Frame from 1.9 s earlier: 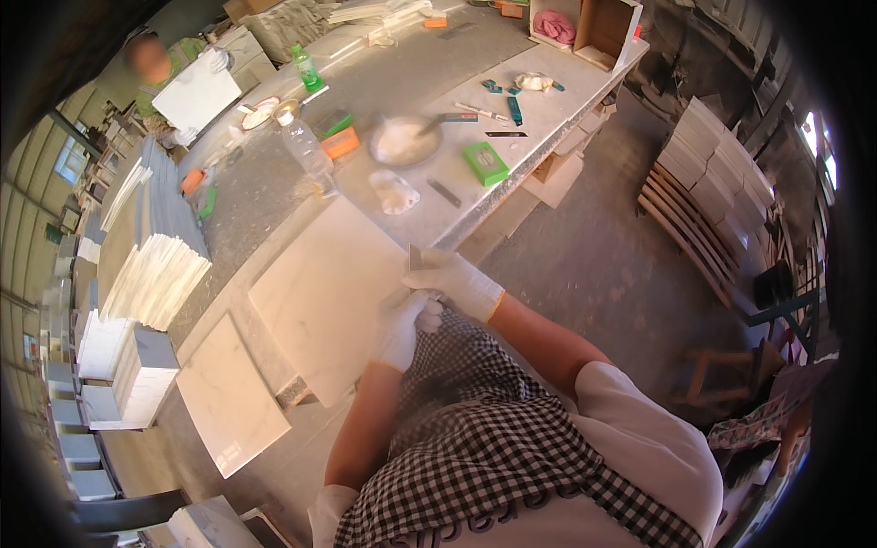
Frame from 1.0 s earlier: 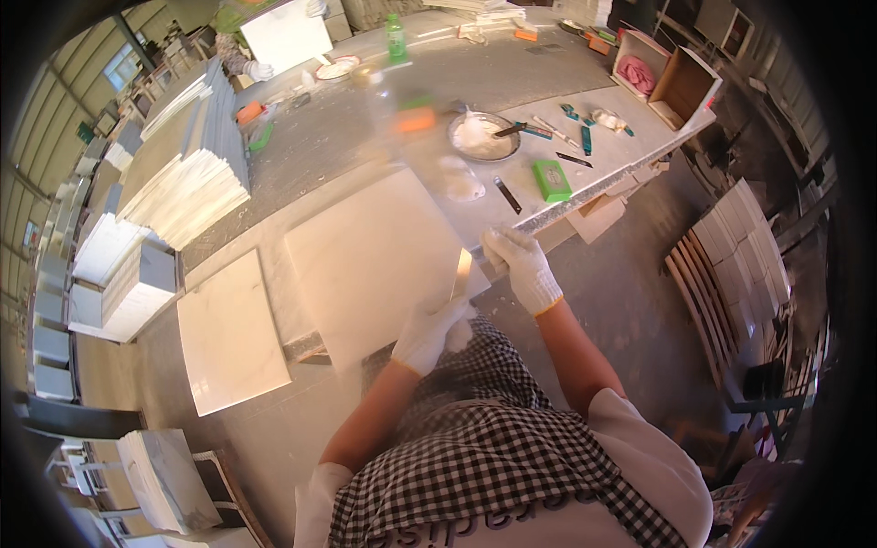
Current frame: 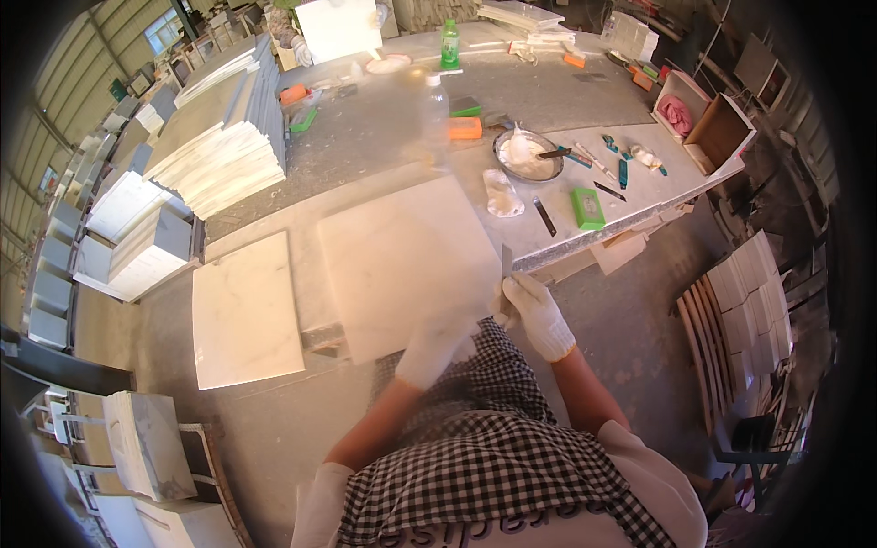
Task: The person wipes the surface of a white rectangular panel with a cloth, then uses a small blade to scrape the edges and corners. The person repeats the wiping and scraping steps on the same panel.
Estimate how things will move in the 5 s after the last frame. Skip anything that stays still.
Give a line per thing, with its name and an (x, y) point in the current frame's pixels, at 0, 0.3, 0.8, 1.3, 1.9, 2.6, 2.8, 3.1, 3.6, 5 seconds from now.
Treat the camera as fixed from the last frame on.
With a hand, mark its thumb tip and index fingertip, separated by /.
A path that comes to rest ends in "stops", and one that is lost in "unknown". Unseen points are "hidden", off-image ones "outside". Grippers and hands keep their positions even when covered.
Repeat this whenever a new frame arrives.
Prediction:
small metal scraper blade: (506, 264) (478, 296) (428, 344) (420, 330) (415, 328) (413, 326) (412, 328) hidden hidden (318, 301)
left hand: (467, 318)/(473, 331) (358, 295)/(359, 295) (368, 234)/(339, 202) (423, 202)/(405, 171) (398, 209)/(382, 177) (332, 221)/(320, 201) (293, 248)/(281, 233) (291, 268)/(277, 248) (292, 261)/(279, 244) (299, 253)/(285, 239)
right hand: (508, 281)/(499, 302) (480, 318)/(476, 325) (433, 358)/(434, 350) (424, 334)/(425, 336) (419, 332)/(421, 340) (419, 335)/(416, 324) (421, 337)/(420, 329) (423, 329)/(421, 325) (408, 363)/(393, 358) (341, 298)/(341, 294)

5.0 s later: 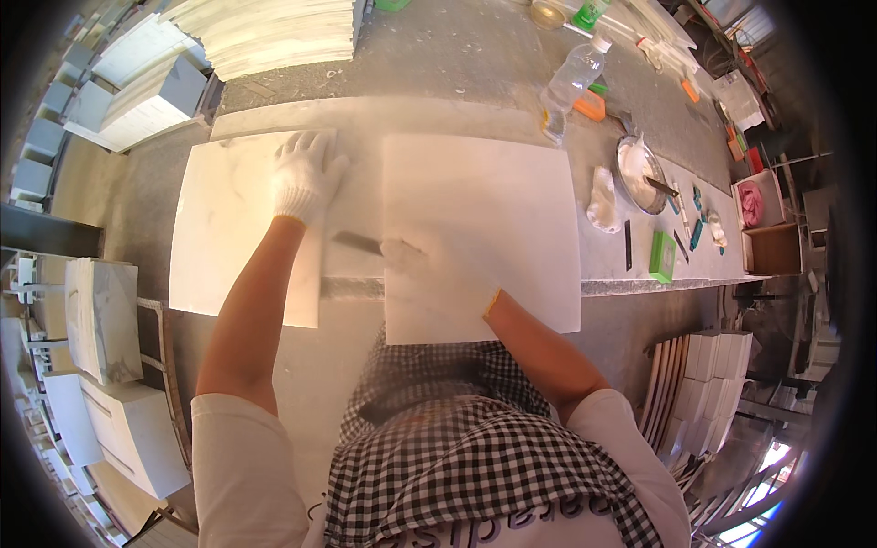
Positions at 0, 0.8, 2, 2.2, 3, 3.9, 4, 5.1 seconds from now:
small metal scraper blade: (360, 244) (423, 234) (425, 258) (424, 257) (419, 254) (427, 256) (433, 247) (543, 249)
left hand: (341, 159)/(328, 135) (344, 155)/(325, 133) (345, 153)/(326, 134) (343, 154)/(325, 133) (407, 163)/(377, 136) stops
right hand: (395, 254)/(391, 242) (448, 250)/(445, 242) (454, 278)/(442, 248) (455, 277)/(440, 247) (436, 277)/(434, 236) (443, 287)/(427, 262) (445, 282)/(432, 255) (552, 275)/(533, 278)

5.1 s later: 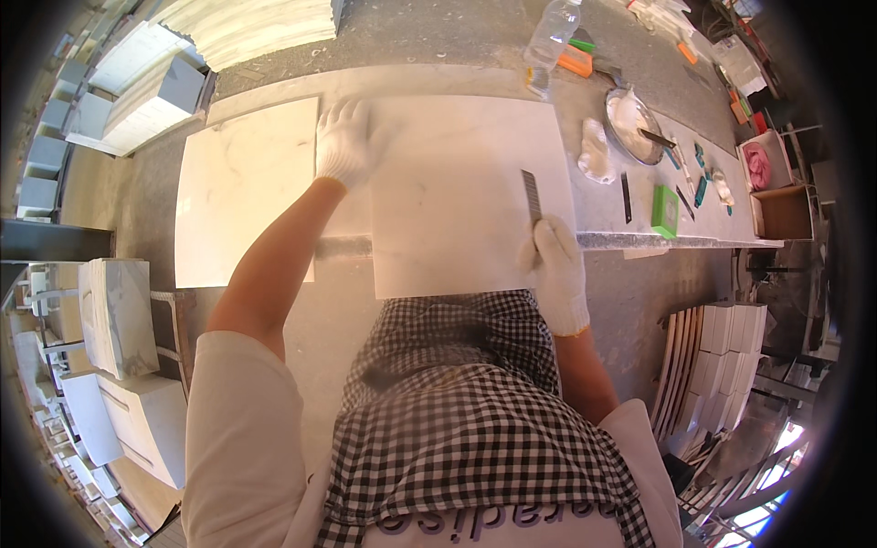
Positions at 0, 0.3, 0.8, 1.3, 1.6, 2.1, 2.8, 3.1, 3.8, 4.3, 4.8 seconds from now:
small metal scraper blade: (532, 199) (585, 203) (648, 149) hidden hidden hidden hidden hidden hidden hidden hidden
white wiping cloth: (595, 152) (595, 152) (595, 152) (595, 152) (591, 147) (597, 148) (380, 203) (412, 113) (485, 177) (521, 232) (600, 191)
left hand: (391, 126)/(364, 102) (388, 125)/(360, 100) (360, 273)/(335, 245) (351, 285)/(372, 283) (348, 277)/(375, 278) (347, 273)/(375, 272) (379, 269)/(395, 281) (378, 271)/(395, 285) (377, 272)/(396, 287) (368, 270)/(386, 281) (355, 267)/(378, 273)
right hand: (542, 224)/(524, 230) (598, 224)/(584, 228) (648, 151)/(646, 148) (644, 149)/(645, 140) (590, 154)/(597, 134) (593, 156)/(608, 138) (384, 238)/(374, 216) (404, 129)/(406, 117) (474, 187)/(474, 166) (520, 247)/(520, 234) (606, 208)/(610, 186)

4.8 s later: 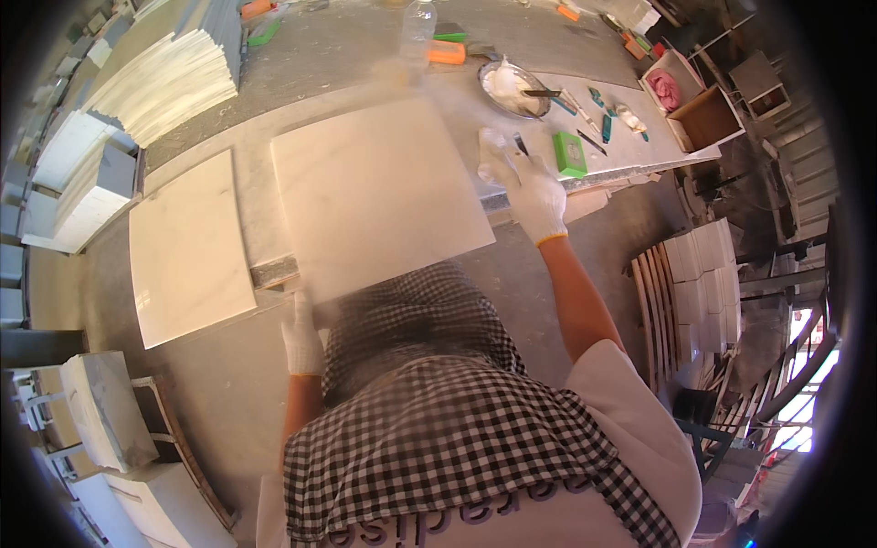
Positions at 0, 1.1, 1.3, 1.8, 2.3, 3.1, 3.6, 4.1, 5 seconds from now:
white marble panel: (380, 196) (375, 187) (375, 186) (374, 187) (371, 194) (352, 212) (346, 215) (342, 209) (178, 246)
left hand: (295, 291)/(318, 295) (311, 282)/(350, 296) (313, 282)/(349, 297) (311, 282)/(352, 296) (298, 286)/(335, 301) (322, 275)/(355, 248) (305, 270)/(331, 248) (320, 266)/(327, 239) (166, 305)/(165, 282)
right hand: (505, 169)/(504, 148) (496, 217)/(493, 211) (499, 213)/(495, 201) (503, 212)/(501, 198) (499, 222)/(500, 206) (481, 259)/(473, 240) (463, 272)/(450, 259) (453, 287)/(439, 262) (260, 254)/(249, 240)

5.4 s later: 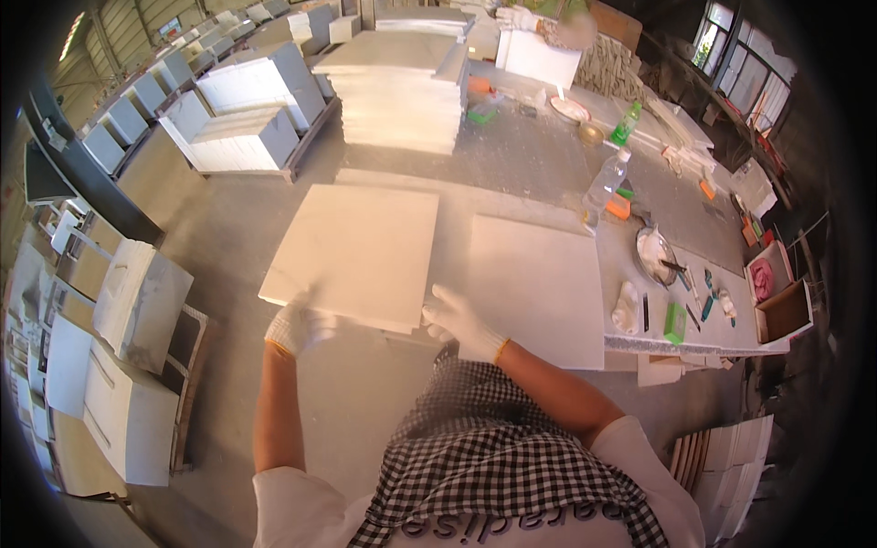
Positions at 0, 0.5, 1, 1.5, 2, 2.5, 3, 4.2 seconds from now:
white wiping cloth: (626, 308) (626, 308) (626, 308) (625, 303) (607, 319) (478, 323) (598, 332) (507, 292)
left hand: (306, 282)/(321, 287) (311, 291)/(307, 305) (298, 290)/(290, 320) (413, 332)/(415, 352) (447, 336)/(455, 346) (445, 336)/(458, 355) (447, 339)/(458, 359) (417, 343)/(439, 362)
right hand: (425, 311)/(426, 297) (466, 370)/(458, 355) (496, 378)/(485, 367) (618, 311)/(630, 295) (607, 325)/(610, 309) (482, 354)/(482, 340) (581, 348)/(585, 337) (497, 318)/(499, 295)

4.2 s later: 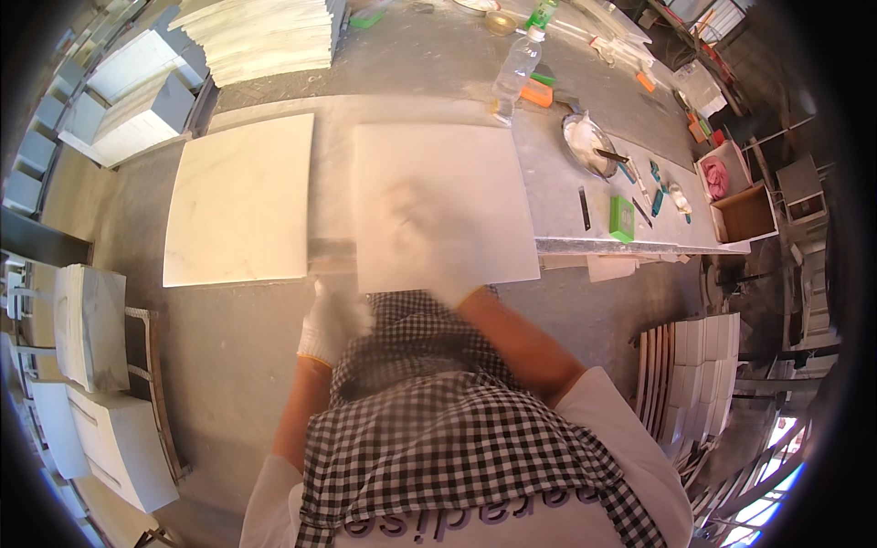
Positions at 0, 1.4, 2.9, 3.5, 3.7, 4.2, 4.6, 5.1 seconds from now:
white wiping cloth: (406, 205) (450, 145) (506, 138) (355, 131) (344, 169) (330, 268) (325, 297) (372, 259)
left hand: (324, 282)/(357, 295) (366, 274)/(377, 282) (365, 283)/(375, 291) (370, 281)/(383, 294) (370, 282)/(384, 290) (332, 307)/(340, 306) (312, 325)/(320, 321) (326, 321)/(334, 318)
right hand: (404, 236)/(400, 210) (448, 155)/(447, 136) (484, 145)/(500, 129) (353, 147)/(347, 134) (349, 190)/(336, 171) (349, 294)/(337, 278) (353, 303)/(342, 301) (384, 290)/(377, 270)

